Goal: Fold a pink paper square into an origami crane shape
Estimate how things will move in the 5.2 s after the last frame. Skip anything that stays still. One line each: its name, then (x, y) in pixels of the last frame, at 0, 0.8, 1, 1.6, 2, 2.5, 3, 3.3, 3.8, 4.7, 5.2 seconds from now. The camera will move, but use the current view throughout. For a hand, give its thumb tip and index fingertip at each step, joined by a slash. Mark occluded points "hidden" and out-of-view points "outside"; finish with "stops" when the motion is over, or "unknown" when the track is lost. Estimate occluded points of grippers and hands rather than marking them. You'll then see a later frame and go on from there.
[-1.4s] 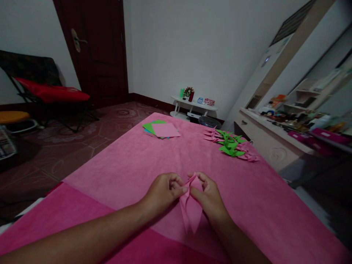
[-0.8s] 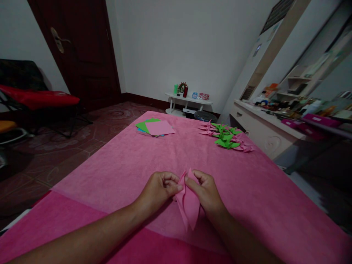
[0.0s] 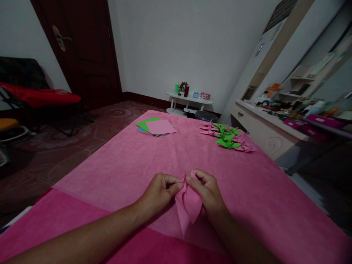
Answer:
folded pink origami paper: (188, 202) (187, 208) (189, 209) (179, 173) (181, 170) (185, 172) (179, 167) (179, 169) (181, 175) (189, 175) (185, 176)
left hand: (186, 185)/(172, 195) (185, 188)/(177, 200) (184, 189)/(174, 200) (174, 166)/(171, 169) (177, 168)/(175, 170) (181, 171)/(181, 177) (175, 167)/(175, 172) (177, 170)/(175, 170) (174, 175)/(178, 162) (181, 185)/(187, 183) (186, 183)/(184, 184)
right hand: (186, 176)/(189, 184) (184, 184)/(185, 187) (185, 184)/(185, 186) (193, 168)/(190, 168) (182, 179)/(182, 171) (184, 177)/(185, 173) (185, 182)/(183, 175) (185, 180)/(182, 178) (189, 183)/(185, 184) (190, 185)/(188, 189) (188, 186)/(184, 186)

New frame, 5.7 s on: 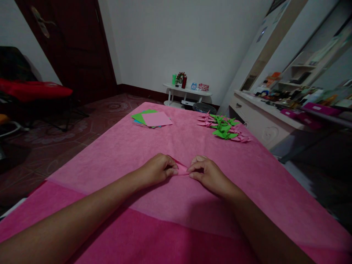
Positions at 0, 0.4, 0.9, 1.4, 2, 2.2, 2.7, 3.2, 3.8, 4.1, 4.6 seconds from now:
left hand: (176, 172)/(175, 176) (176, 172)/(174, 175) (177, 172)/(174, 174) (177, 172)/(173, 175) (178, 172)/(174, 175) (178, 172)/(175, 174) (178, 172)/(174, 174) (176, 172)/(177, 172) (176, 172)/(176, 171) (176, 172)/(176, 170) (169, 168)/(173, 167)
right hand: (191, 174)/(187, 176) (194, 174)/(191, 178) (195, 174)/(193, 177) (194, 173)/(194, 176) (195, 174)/(194, 177) (195, 175)/(194, 177) (194, 175)/(192, 174) (191, 174)/(181, 172) (194, 175)/(186, 178) (189, 178)/(185, 181) (187, 181)/(176, 178)

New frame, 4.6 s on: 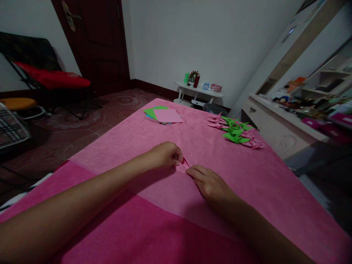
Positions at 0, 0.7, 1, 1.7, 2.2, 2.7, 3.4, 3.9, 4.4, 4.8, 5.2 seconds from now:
right hand: (195, 179)/(184, 175) (194, 180)/(178, 172) (193, 180)/(177, 171) (194, 182)/(180, 173) (206, 189)/(196, 186) (188, 179)/(179, 178) (189, 179)/(180, 175) (189, 178)/(180, 176) (189, 179)/(179, 179) (188, 180)/(175, 176) (188, 181)/(174, 176)

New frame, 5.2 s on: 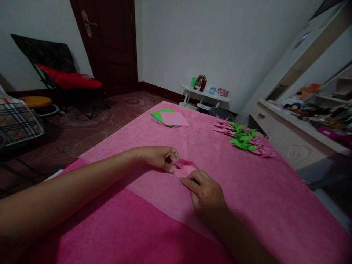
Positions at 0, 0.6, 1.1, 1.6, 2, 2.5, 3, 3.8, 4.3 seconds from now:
left hand: (175, 173)/(177, 172) (172, 176)/(177, 174) (171, 178)/(177, 174) (169, 179)/(174, 174) (168, 178)/(170, 173) (166, 173)/(167, 174) (171, 181)/(174, 181) (170, 190)/(169, 177) (178, 196)/(174, 190)
right hand: (194, 187)/(180, 181) (193, 187)/(179, 180) (192, 187)/(178, 180) (190, 185)/(177, 182) (190, 184)/(178, 182) (189, 184)/(177, 180) (187, 184)/(175, 181) (186, 185)/(175, 181) (186, 187)/(176, 183)

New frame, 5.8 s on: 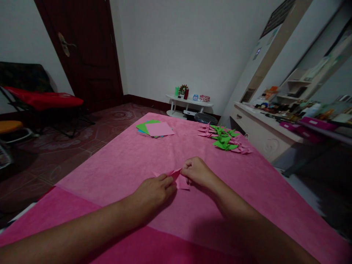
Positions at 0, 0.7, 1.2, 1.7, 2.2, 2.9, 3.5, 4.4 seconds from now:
folded pink origami paper: (177, 179) (180, 187) (183, 180) (186, 182) (185, 185) (185, 185) (186, 185) (182, 174)
left hand: (173, 194)/(176, 193) (173, 204)/(181, 195) (179, 189)/(181, 192) (181, 184)/(186, 188) (185, 187)/(188, 188) (185, 192)/(186, 193) stops
right hand: (184, 173)/(184, 177) (186, 188)/(193, 196) (192, 178)/(194, 183) (193, 185)/(190, 188) (191, 190)/(194, 196) (189, 191)/(192, 196) (192, 190)/(195, 196) (193, 194)/(196, 198)

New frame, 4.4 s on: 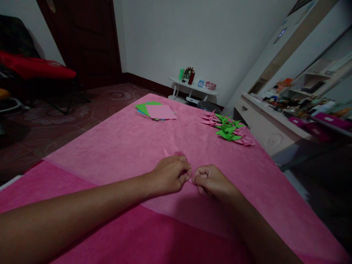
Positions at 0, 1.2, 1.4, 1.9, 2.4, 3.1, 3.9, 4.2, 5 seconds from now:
folded pink origami paper: (183, 159) (186, 167) (185, 164) (185, 162) (185, 161) (185, 167) (185, 165) (185, 164) (182, 158)
left hand: (186, 175)/(188, 178) (183, 180)/(191, 184) (181, 180)/(190, 186) (183, 179)/(188, 183) (184, 177)/(187, 179) (177, 174)/(185, 178) (182, 177)/(185, 181) (182, 178)/(184, 182) (183, 181)/(184, 183)
right hand: (193, 179)/(196, 184) (194, 182)/(196, 183) (194, 181)/(195, 181) (192, 182)/(194, 183) (192, 182)/(190, 186) (191, 180)/(188, 184) (189, 181)/(191, 184) (188, 183)/(192, 187) (196, 186)/(189, 186)

